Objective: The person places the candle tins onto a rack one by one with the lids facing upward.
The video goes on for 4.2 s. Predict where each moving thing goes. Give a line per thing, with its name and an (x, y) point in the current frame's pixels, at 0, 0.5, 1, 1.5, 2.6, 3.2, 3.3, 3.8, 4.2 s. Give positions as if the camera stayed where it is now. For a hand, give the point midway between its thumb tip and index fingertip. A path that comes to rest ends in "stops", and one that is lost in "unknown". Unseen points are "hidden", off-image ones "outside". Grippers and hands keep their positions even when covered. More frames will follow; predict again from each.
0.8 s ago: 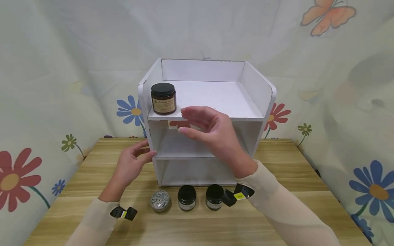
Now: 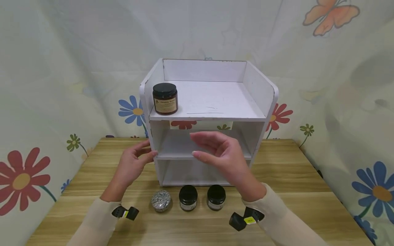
right hand: (190, 145) (194, 155) (199, 163) (202, 171) (211, 184) (213, 188) stops

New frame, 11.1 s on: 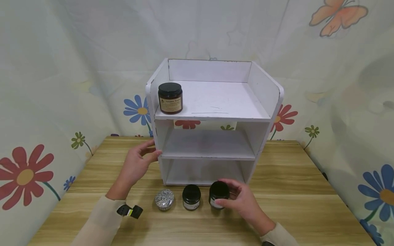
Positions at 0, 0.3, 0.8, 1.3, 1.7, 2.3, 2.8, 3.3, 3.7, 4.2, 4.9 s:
dark green candle jar with white label: (219, 195) (220, 194) (219, 194) (219, 193) (219, 192) (219, 192) (219, 191) (220, 189) (221, 189) (221, 186) (222, 183)
right hand: (213, 189) (214, 188) (214, 187) (213, 186) (213, 186) (213, 185) (213, 185) (215, 183) (215, 182) (216, 179) (217, 176)

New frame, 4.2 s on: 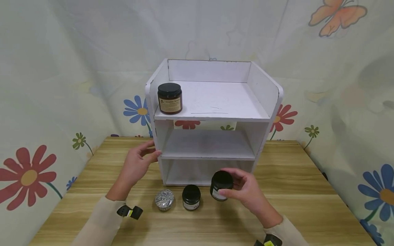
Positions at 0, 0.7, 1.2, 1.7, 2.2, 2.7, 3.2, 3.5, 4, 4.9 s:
dark green candle jar with white label: (221, 186) (222, 182) (221, 181) (220, 180) (219, 179) (218, 177) (217, 174) (217, 173) (215, 171) (215, 169)
right hand: (216, 179) (216, 176) (216, 175) (215, 174) (214, 172) (212, 169) (211, 167) (211, 166) (210, 164) (209, 161)

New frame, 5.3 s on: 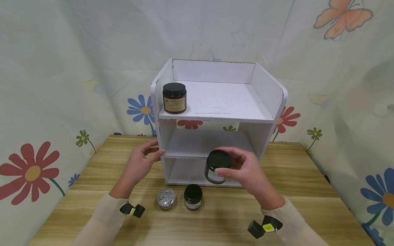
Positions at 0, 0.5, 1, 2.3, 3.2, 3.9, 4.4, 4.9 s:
dark green candle jar with white label: (218, 167) (217, 165) (218, 163) (218, 157) (219, 147) (217, 142) (215, 139) (213, 134)
right hand: (212, 159) (211, 158) (211, 156) (212, 149) (212, 140) (210, 135) (207, 131) (206, 126)

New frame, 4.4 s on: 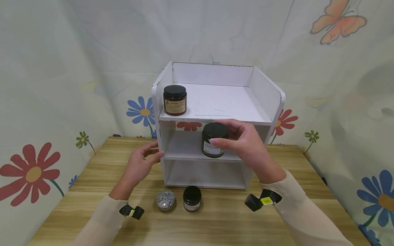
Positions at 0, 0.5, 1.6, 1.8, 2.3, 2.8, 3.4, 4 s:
dark green candle jar with white label: (215, 140) (212, 135) (208, 120) (208, 117) (207, 111) (205, 106) (204, 99) (203, 98)
right hand: (207, 132) (206, 127) (201, 111) (201, 108) (200, 102) (198, 98) (197, 90) (196, 90)

